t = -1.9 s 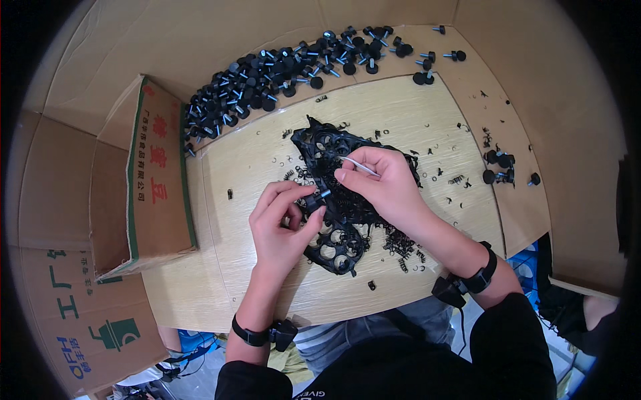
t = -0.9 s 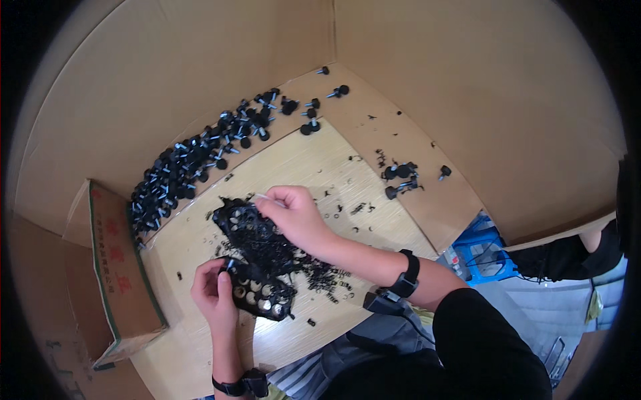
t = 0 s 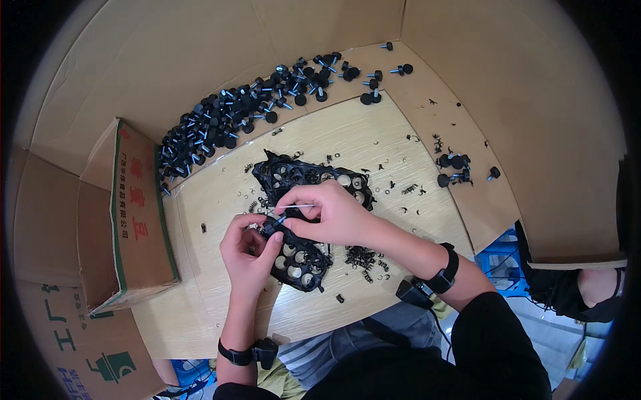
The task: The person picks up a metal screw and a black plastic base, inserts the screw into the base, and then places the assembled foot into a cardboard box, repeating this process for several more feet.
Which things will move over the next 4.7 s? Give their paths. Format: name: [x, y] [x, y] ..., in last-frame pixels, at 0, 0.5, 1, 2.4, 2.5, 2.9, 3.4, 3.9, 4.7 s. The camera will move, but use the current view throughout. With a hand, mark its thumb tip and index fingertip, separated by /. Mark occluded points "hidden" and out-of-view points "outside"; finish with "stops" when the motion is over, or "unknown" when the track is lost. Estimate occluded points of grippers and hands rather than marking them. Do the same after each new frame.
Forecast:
thin metal pick tool: [297, 206] [294, 213] [293, 219] [297, 220] [297, 220] [297, 220] [299, 221] [295, 214] [296, 215]
left hand: [279, 235]/[263, 220] [280, 239]/[267, 222] [258, 227]/[255, 214] [260, 229]/[273, 212] [261, 229]/[273, 212] [264, 231]/[274, 212] [273, 234]/[275, 214] [262, 226]/[260, 212] [275, 234]/[274, 224]
right hand: [293, 224]/[284, 213] [286, 227]/[283, 219] [284, 222]/[277, 220] [284, 224]/[279, 225] [283, 225]/[278, 225] [284, 226]/[280, 223] [284, 224]/[283, 223] [284, 227]/[278, 216] [284, 224]/[282, 221]

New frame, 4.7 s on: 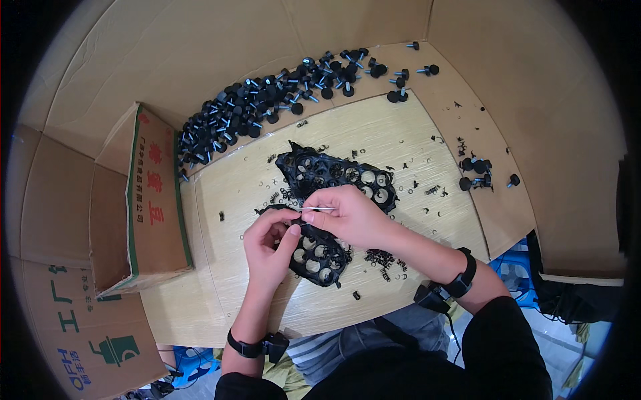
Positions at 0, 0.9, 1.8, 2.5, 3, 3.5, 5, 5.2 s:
black foot with metal screw: [293, 220] [286, 215] [294, 215] [294, 212] [259, 211] [271, 211] [270, 213] [230, 210]
thin metal pick tool: [317, 209] [332, 182] [326, 196] [330, 198] [368, 142] [362, 155] [341, 174] [382, 131]
left hand: [295, 226]/[294, 216] [278, 220]/[276, 205] [282, 218]/[285, 206] [290, 218]/[284, 207] [255, 211]/[252, 206] [260, 209]/[265, 205] [258, 210]/[259, 212] [225, 204]/[228, 212]
right hand: [305, 217]/[303, 214] [315, 191]/[313, 190] [315, 209]/[301, 187] [311, 211]/[314, 210] [344, 151]/[347, 155] [342, 155]/[341, 153] [324, 182]/[327, 181] [357, 138]/[356, 140]

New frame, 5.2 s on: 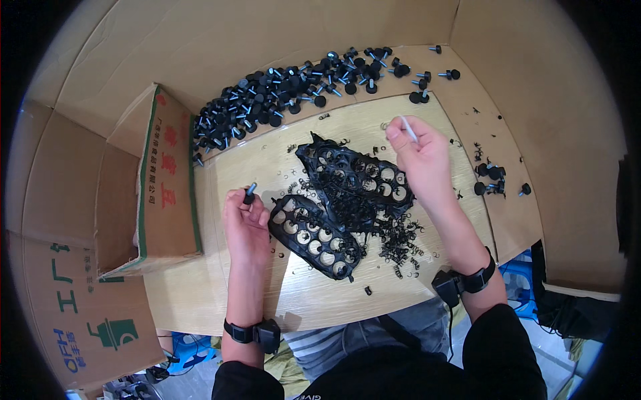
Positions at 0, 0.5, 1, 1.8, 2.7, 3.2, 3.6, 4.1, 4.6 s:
black foot with metal screw: [248, 196] [269, 190] [281, 193] [286, 193] [322, 233] [321, 237] [321, 236] [320, 237] [323, 230]
thin metal pick tool: [409, 129] [381, 152] [373, 160] [369, 167] [363, 171] stops
left hand: [244, 189]/[247, 198] [257, 189]/[270, 181] [269, 189]/[282, 187] [294, 197]/[287, 180] [326, 243]/[328, 224] [327, 247]/[331, 229] [326, 244]/[332, 228] [326, 245]/[331, 232] [330, 239]/[332, 224]
right hand: [385, 134]/[382, 136] [359, 158]/[361, 161] [352, 168]/[357, 172] [349, 169]/[352, 177] [346, 176]/[344, 175] [346, 182]/[347, 180] [343, 184]/[348, 182] [343, 183]/[350, 182] [343, 178]/[351, 183]

